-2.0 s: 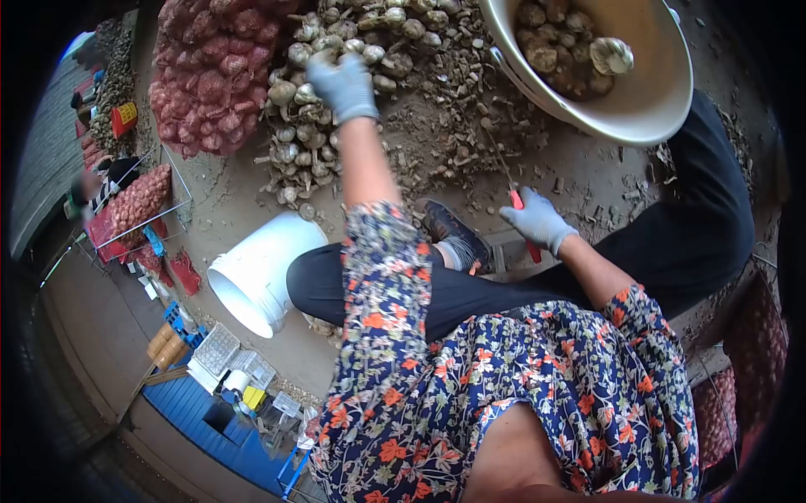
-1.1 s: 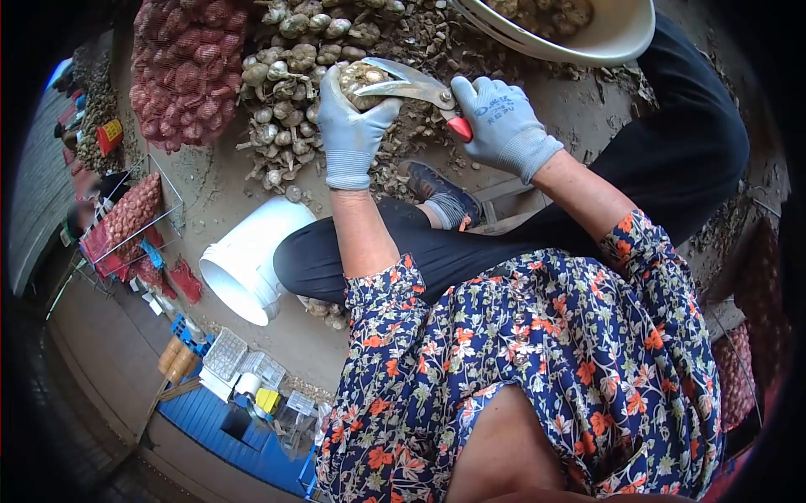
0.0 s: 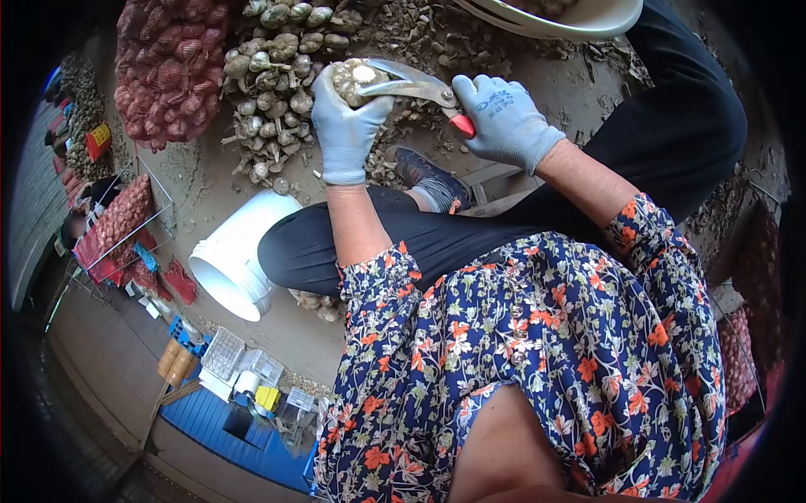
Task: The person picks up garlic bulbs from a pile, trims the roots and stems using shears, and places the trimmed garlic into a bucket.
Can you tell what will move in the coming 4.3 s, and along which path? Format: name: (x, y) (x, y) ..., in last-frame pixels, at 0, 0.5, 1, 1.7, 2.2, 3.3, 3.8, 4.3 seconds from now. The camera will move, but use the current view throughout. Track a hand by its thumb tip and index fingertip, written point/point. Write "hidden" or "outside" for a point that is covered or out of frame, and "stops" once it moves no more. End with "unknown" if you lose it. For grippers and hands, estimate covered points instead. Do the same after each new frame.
red-handled shears: (446, 97) (459, 100) (453, 99) (468, 108) (472, 136) (443, 106) (447, 117) (460, 104)
garlic bulb: (356, 82) (371, 86) (387, 83) (388, 43) hidden hidden hidden hidden
garlic bulb: hidden hidden hidden hidden (232, 73) (374, 88) (378, 81) (383, 86)
left hand: (394, 93)/(346, 65) (402, 93)/(361, 71) (415, 97)/(377, 69) (410, 39)/(393, 25) (251, 65)/(227, 76) (404, 106)/(381, 74) (411, 92)/(353, 60) (413, 93)/(370, 72)
right hand: (462, 122)/(466, 93) (466, 126)/(478, 108) (456, 126)/(470, 113) (447, 124)/(463, 137) (456, 159)/(465, 163) (459, 131)/(462, 98) (456, 145)/(471, 117) (465, 131)/(480, 116)

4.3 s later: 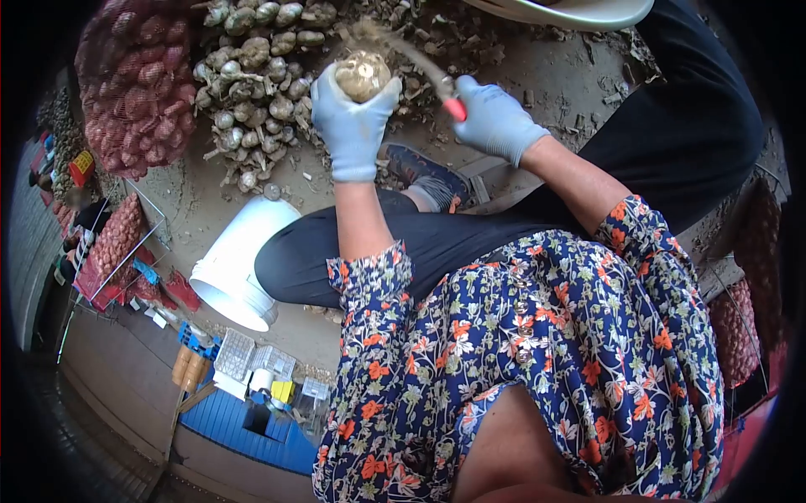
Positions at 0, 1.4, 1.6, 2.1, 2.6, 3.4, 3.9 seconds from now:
red-handled shears: (446, 88) (462, 75) (477, 89) (476, 91) (472, 111) (473, 124) (452, 129)
garlic bulb: (361, 77) (367, 80) (383, 94) (374, 90) (338, 79) outside hidden
left hand: (394, 82)/(345, 66) (395, 111)/(352, 64) (406, 125)/(374, 78) (408, 112)/(370, 76) (344, 105)/(329, 70) (242, 36)/(234, 45) (263, 91)/(240, 74)
right hand: (454, 117)/(468, 98) (480, 100)/(486, 62) (492, 110)/(497, 79) (496, 115)/(498, 91) (459, 147)/(473, 142) (453, 145)/(473, 156) (449, 154)/(465, 135)

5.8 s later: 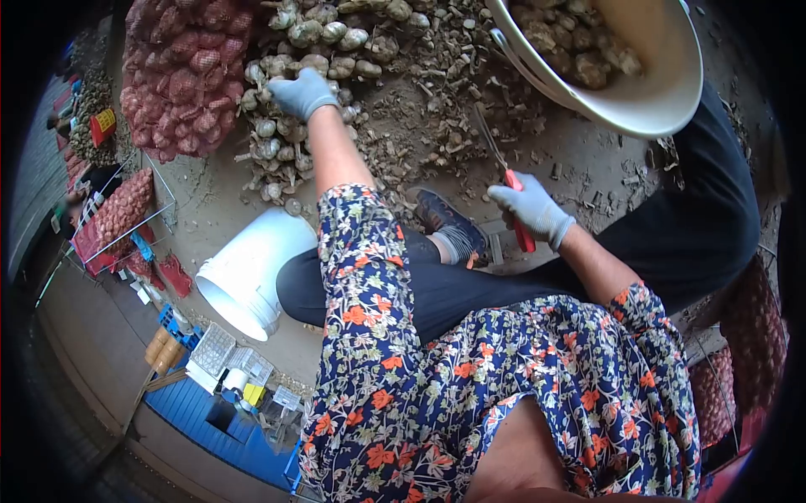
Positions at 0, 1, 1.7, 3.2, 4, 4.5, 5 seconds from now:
red-handled shears: (508, 172) (477, 167) (486, 188) (491, 177) (484, 198) (457, 162) (490, 158)
garlic bulb: (280, 88) (381, 125) (384, 129) (450, 148) (629, 95) hidden hidden
garlic bulb: hidden hidden (318, 86) (318, 86) (308, 82) (405, 120) (396, 127)
left hand: (302, 77)/(285, 77) (410, 142)/(395, 133) (350, 130)/(384, 116) (475, 180)/(448, 133) (325, 84)/(308, 72) (437, 136)/(400, 112) (430, 154)/(387, 118)
right hand: (488, 191)/(500, 199) (482, 202)/(489, 167) (485, 215)/(502, 194) (468, 193)/(470, 196) (474, 220)/(487, 212) (443, 186)/(468, 164) (497, 181)/(510, 152)

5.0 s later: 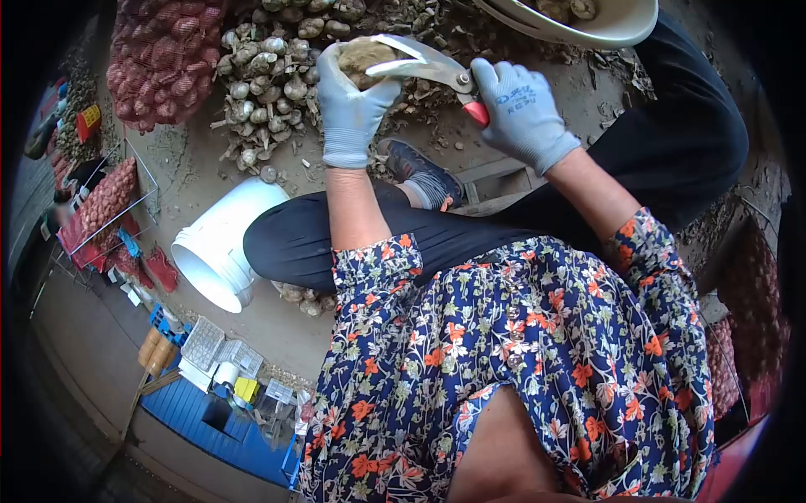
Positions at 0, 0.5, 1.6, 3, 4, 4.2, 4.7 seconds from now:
red-handled shears: (461, 82) (469, 90) (481, 139) (446, 99) (470, 100) (468, 102) (485, 117)
garlic bulb: (364, 63) (386, 82) (603, 32) hidden hidden hidden hidden
garlic bulb: hidden hidden outside (359, 57) (393, 66) (398, 76) outside
left hand: (396, 76)/(351, 44) (423, 102)/(385, 65) (276, 22)/outside (343, 82)/(357, 41) (413, 83)/(390, 50) (424, 87)/(400, 65) outside
right hand: (472, 106)/(482, 73) (482, 111)/(490, 84) (468, 160)/(483, 161) (429, 131)/(438, 137) (480, 128)/(492, 101) (472, 131)/(486, 115) (476, 136)/(493, 129)

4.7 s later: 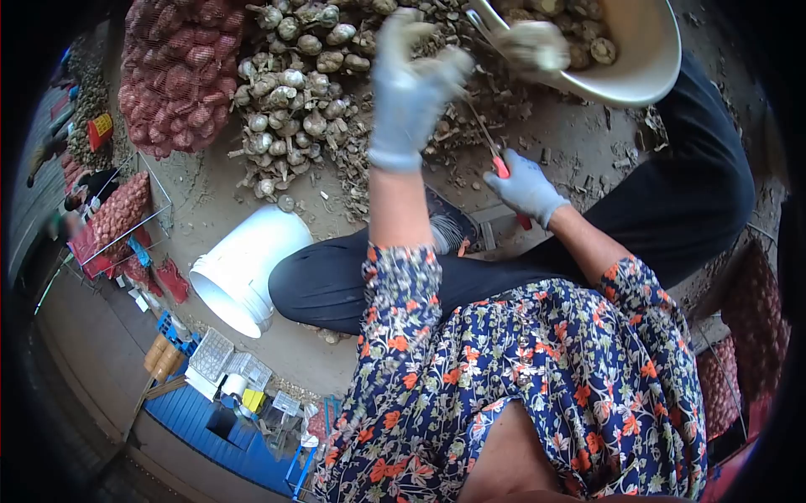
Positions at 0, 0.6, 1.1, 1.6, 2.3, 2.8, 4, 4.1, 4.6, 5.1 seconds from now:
red-handled shears: (496, 156) (482, 167) (455, 134) (474, 134) (469, 143) (488, 150) (475, 127) (470, 130) (473, 143) (489, 145)
garlic bulb: hidden (339, 64) (393, 102) (397, 102) (397, 121) (419, 96) hidden hidden hidden hidden
garlic bulb: hidden hidden hidden hidden hidden hidden (379, 95) (381, 91) (405, 106) (390, 116)
left hand: (461, 56)/(423, 19) (358, 60)/(335, 58) (415, 113)/(394, 82) (406, 128)/(378, 81) (421, 140)/(397, 99) (439, 105)/(413, 76) (405, 106)/(395, 80) (388, 97)/(393, 79) (388, 106)/(407, 87) (379, 114)/(388, 99)
right hand: (488, 176)/(504, 167) (483, 185)/(495, 177) (455, 162)/(467, 134) (477, 159)/(487, 139) (481, 170)/(488, 138) (478, 171)/(495, 158) (483, 155)/(494, 128) (478, 159)/(491, 132) (477, 169)/(491, 145) (483, 165)/(499, 157)

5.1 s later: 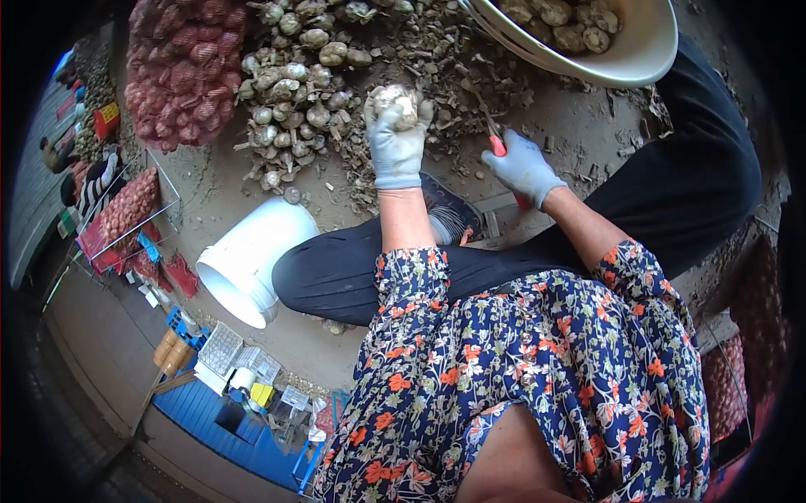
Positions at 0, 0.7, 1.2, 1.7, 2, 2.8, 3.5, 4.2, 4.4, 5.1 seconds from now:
red-handled shears: (494, 133) (492, 158) (472, 120) (473, 131) (480, 136) (498, 141) (484, 143) (486, 156) (492, 157) (467, 117)
garlic bulb: (394, 107) (602, 67) hidden hidden hidden hidden hidden hidden hidden hidden
garlic bulb: (332, 54) (333, 62) (377, 90) (403, 108) (412, 117) (422, 124) (390, 107) (505, 34) (626, 6) hidden
garlic bulb: hidden hidden hidden hidden hidden hidden hidden hidden (323, 47) (390, 89)
left hand: (378, 102)/(388, 88) (351, 60)/(323, 72) (403, 99)/(371, 77) (428, 124)/(392, 91) (436, 144)/(403, 101) (444, 141)/(411, 107) (398, 128)/(388, 95) (491, 82)/outside (333, 43)/(297, 47) (412, 109)/(383, 66)
right hand: (487, 154)/(504, 147) (483, 175)/(503, 171) (482, 145)/(488, 116) (483, 159)/(492, 125) (493, 160)/(499, 127) (503, 165)/(513, 146) (467, 175)/(474, 170) (465, 172)/(476, 186) (470, 172)/(476, 186) (478, 144)/(489, 115)

